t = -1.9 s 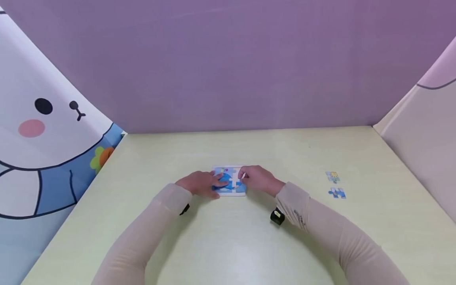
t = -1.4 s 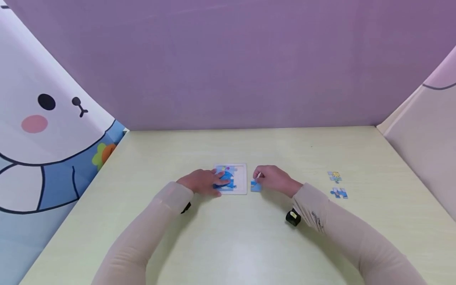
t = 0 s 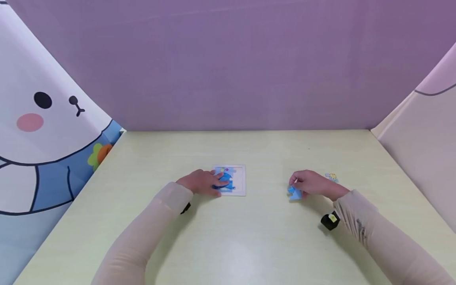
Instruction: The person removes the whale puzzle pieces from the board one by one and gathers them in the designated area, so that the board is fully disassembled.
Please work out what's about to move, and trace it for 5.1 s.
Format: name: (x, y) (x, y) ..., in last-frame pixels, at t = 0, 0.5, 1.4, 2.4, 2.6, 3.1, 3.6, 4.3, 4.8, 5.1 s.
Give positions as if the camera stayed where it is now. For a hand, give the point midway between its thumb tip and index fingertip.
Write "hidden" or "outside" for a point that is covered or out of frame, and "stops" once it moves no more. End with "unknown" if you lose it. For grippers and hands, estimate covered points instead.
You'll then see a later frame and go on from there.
light blue corner puzzle piece: (294, 194) (308, 193) (327, 197) (340, 204) (343, 206) (345, 209) (346, 213) stops
right hand: (290, 187) (302, 186) (320, 190) (334, 198) (338, 201) (342, 204) (342, 208) (343, 207) (340, 204) (332, 200)

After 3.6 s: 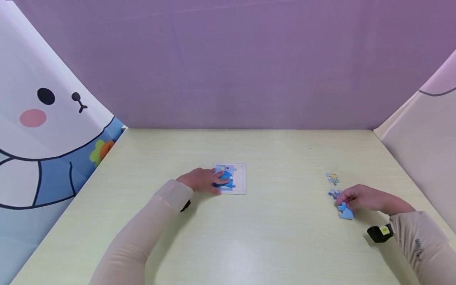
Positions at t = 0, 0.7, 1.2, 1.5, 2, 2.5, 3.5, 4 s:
right hand: (342, 208) (343, 207) (340, 204) (332, 200) (315, 188) (292, 182) (262, 171) (250, 171)

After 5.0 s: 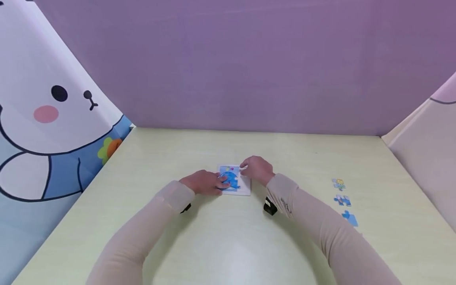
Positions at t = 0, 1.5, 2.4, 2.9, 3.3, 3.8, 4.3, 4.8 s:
pale puzzle piece with pink spot: (234, 170) (233, 170) (232, 169) (238, 172) (247, 176) (260, 174) (276, 176) (295, 172)
right hand: (239, 172) (237, 173) (236, 173) (242, 176) (251, 176) (263, 170) (278, 173) (297, 168)

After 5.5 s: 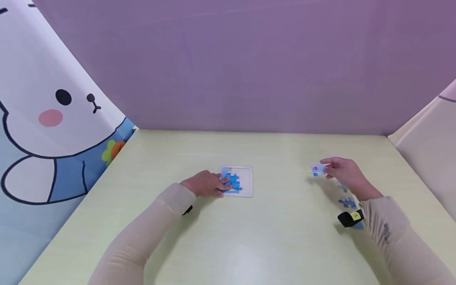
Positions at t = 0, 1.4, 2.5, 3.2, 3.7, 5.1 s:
pale puzzle piece with pink spot: (318, 169) (314, 180) stops
left hand: (226, 192) (225, 192) (226, 192) (226, 184) (230, 182) (231, 184)
right hand: (321, 166) (318, 177) (305, 180) (275, 180) (258, 179) (233, 182)

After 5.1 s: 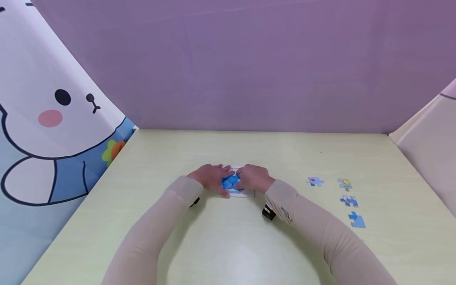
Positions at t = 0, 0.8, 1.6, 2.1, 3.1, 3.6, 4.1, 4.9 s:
bright blue cross-shaped puzzle piece: (234, 180) (233, 179) (234, 180) (234, 182) (248, 178) (269, 179) (284, 183) (308, 188)
right hand: (234, 182) (233, 181) (234, 175) (231, 178) (248, 172) (269, 175) (285, 177) (309, 183)

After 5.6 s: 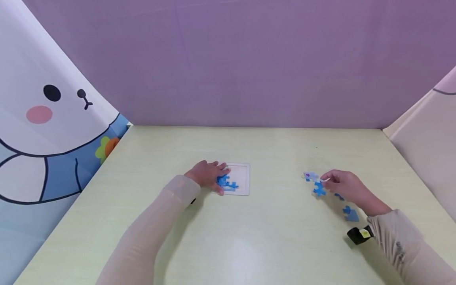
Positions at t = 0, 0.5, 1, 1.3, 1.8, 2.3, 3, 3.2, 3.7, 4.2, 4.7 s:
right hand: (320, 183) (322, 184) (321, 187) (320, 188) (319, 187) (299, 184) (259, 183) (253, 183) (239, 186) (232, 188) (234, 190)

